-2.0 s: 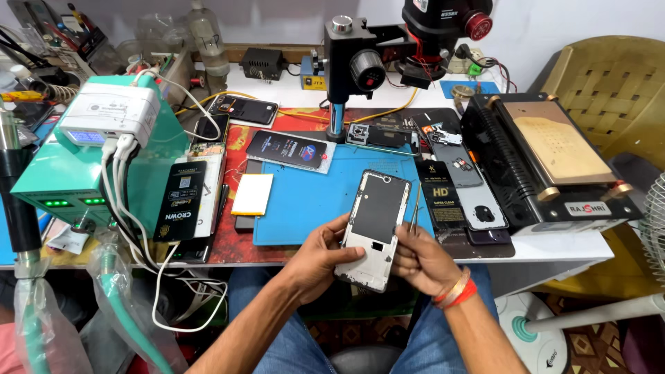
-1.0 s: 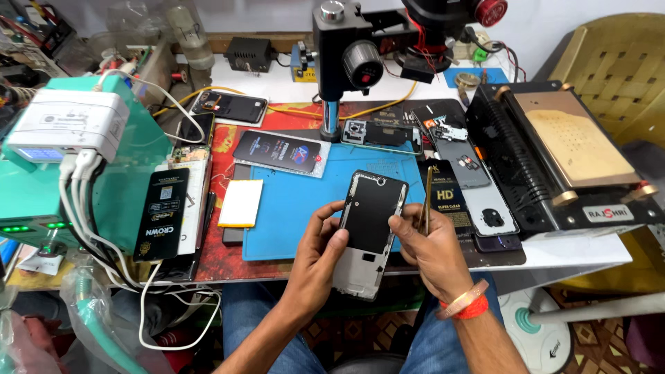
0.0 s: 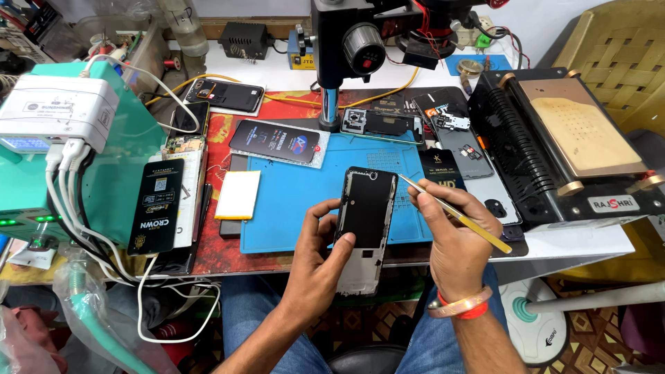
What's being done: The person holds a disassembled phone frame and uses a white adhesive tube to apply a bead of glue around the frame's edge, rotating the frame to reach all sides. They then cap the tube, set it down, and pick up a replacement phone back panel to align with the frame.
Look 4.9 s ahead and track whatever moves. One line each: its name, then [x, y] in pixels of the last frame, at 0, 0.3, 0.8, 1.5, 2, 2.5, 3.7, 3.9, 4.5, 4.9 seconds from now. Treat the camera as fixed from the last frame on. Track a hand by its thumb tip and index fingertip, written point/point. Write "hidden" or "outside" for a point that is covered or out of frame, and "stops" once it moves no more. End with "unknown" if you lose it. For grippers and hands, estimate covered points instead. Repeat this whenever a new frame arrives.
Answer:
disassembled phone frame: [365, 231] [364, 231] [365, 232] [363, 231] [336, 233] [314, 234] [337, 244] [336, 243] [328, 234] [334, 231]
gold metal tweezers: [455, 213] [444, 214] [442, 212] [450, 213] [435, 222] [374, 286] [378, 202] [374, 206] [390, 220] [369, 237]
left hand: [351, 238]/[343, 204] [354, 239]/[345, 205] [355, 240]/[346, 207] [351, 239]/[341, 207] [320, 210]/[342, 191] [282, 203]/[344, 197] [323, 217]/[364, 229] [323, 221]/[351, 215] [318, 215]/[331, 185] [343, 227]/[320, 179]
right hand: [425, 197]/[429, 187] [410, 197]/[417, 187] [409, 196]/[416, 185] [415, 194]/[422, 187] [417, 215]/[403, 207] [339, 278]/[342, 265] [380, 195]/[370, 194] [374, 197]/[366, 199] [373, 208]/[359, 212] [338, 250]/[343, 243]

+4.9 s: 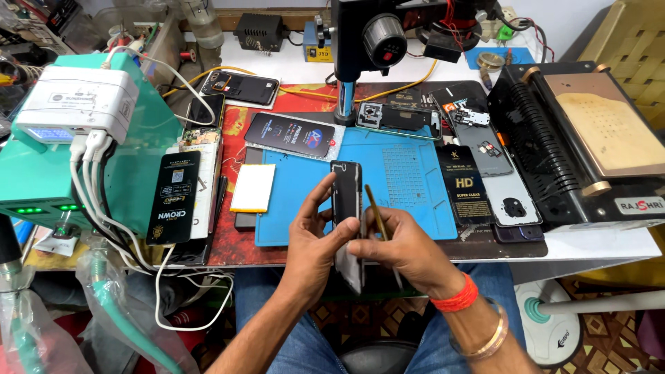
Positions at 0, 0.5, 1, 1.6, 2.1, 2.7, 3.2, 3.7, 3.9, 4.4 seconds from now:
disassembled phone frame: [348, 226] [357, 214] [364, 204] [378, 192] [376, 197] stops
gold metal tweezers: [382, 233] [404, 214] [407, 199] [381, 153] [376, 156] [382, 155] [426, 159] [436, 177] [437, 176] [439, 120]
left hand: [357, 222]/[335, 174] [344, 219]/[342, 212] [351, 213]/[343, 208] [375, 219]/[366, 212] [382, 223]/[361, 220] [394, 234]/[357, 222] [332, 237]/[316, 163] [327, 230]/[321, 155] [332, 233]/[322, 157] [338, 229]/[324, 161]
right hand: [351, 245]/[356, 238] [383, 221]/[391, 220] [387, 204]/[391, 204] [383, 175]/[387, 169] [378, 182]/[380, 176] [374, 184]/[378, 177] [400, 194]/[408, 175] [419, 222]/[416, 175] [419, 209]/[421, 179] [443, 141]/[433, 147]

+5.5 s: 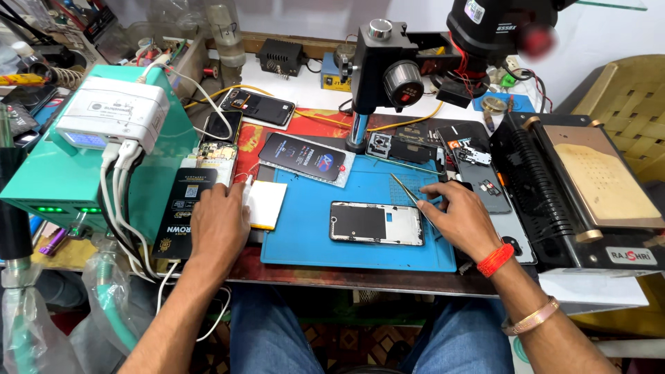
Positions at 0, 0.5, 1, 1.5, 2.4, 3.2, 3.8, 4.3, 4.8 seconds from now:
gold metal tweezers: [412, 198] [399, 181] stops
white adhesive tube: [245, 197] [237, 234] [230, 208] [305, 215] [405, 199] [406, 192] [406, 192] [405, 193] [396, 193]
small white tube cap: [249, 180] [248, 177] [247, 173] [328, 173] [355, 181] [354, 191] [358, 196] [353, 198] [347, 196]
left hand: [245, 211]/[240, 182] [228, 216]/[234, 184] [228, 208]/[215, 173] [297, 217]/[287, 189] [368, 191]/[367, 179] [362, 199]/[361, 185] [358, 195]/[356, 199] [350, 187]/[346, 209] [344, 187]/[340, 203]
right hand: [421, 204]/[426, 190] [424, 201]/[428, 189] [419, 216]/[423, 194] [387, 250]/[384, 208] [434, 200]/[424, 193] [437, 190]/[431, 183] [442, 184]/[430, 182] [435, 190]/[426, 182] [425, 190]/[415, 181]

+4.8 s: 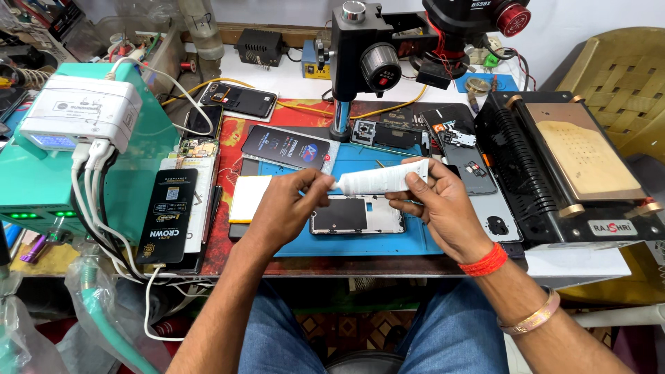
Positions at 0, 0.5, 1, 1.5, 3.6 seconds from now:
white adhesive tube: [382, 180] [377, 183] [368, 188] [360, 191] [357, 191]
small white tube cap: [334, 186] [315, 188] [300, 189] stops
left hand: [330, 177]/[327, 193] [308, 177]/[301, 195] [302, 192]/[297, 185] stops
right hand: [411, 175]/[401, 167] [399, 183]/[389, 176] [382, 185]/[380, 178] [373, 188]/[373, 182] [370, 190]/[370, 181]

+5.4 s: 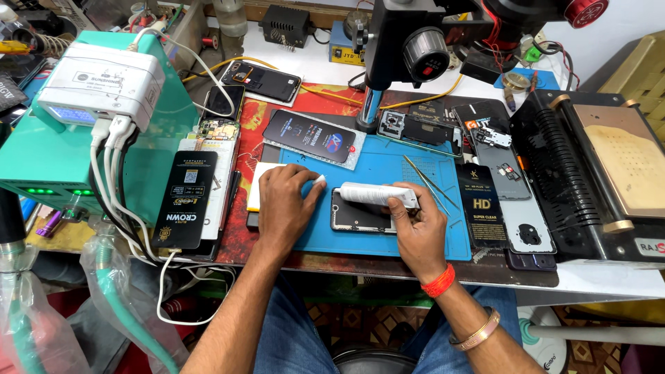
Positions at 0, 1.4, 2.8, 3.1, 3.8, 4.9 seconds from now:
white adhesive tube: [377, 194] [380, 195] [386, 197] [389, 196] [393, 197] [399, 198]
right hand: [390, 199]/[393, 188] [391, 200]/[396, 188] [398, 203]/[402, 190] [401, 202]/[405, 190] [405, 203]/[409, 191] [413, 204]/[417, 192]

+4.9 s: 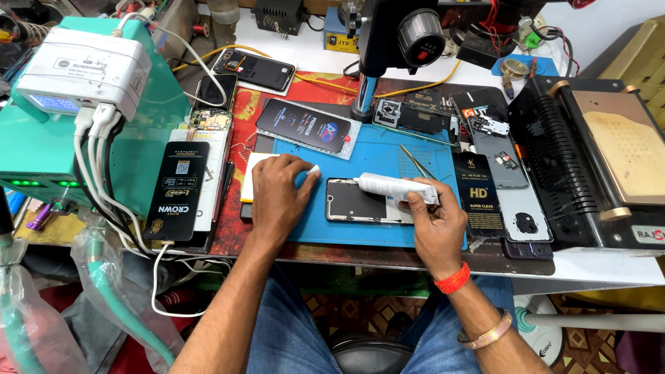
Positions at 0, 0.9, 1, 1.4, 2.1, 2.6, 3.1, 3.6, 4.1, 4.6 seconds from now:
white adhesive tube: [396, 188] [403, 189] [403, 190] [407, 189] [412, 190] [417, 190] [422, 191] [425, 192] [427, 193] [431, 192]
right hand: [409, 194]/[414, 182] [417, 195]/[421, 182] [417, 195]/[421, 183] [420, 195]/[426, 183] [425, 196]/[431, 183] [430, 196]/[436, 184] [436, 197]/[441, 185] [439, 197]/[443, 185] [441, 198]/[445, 187] [445, 197]/[449, 186]

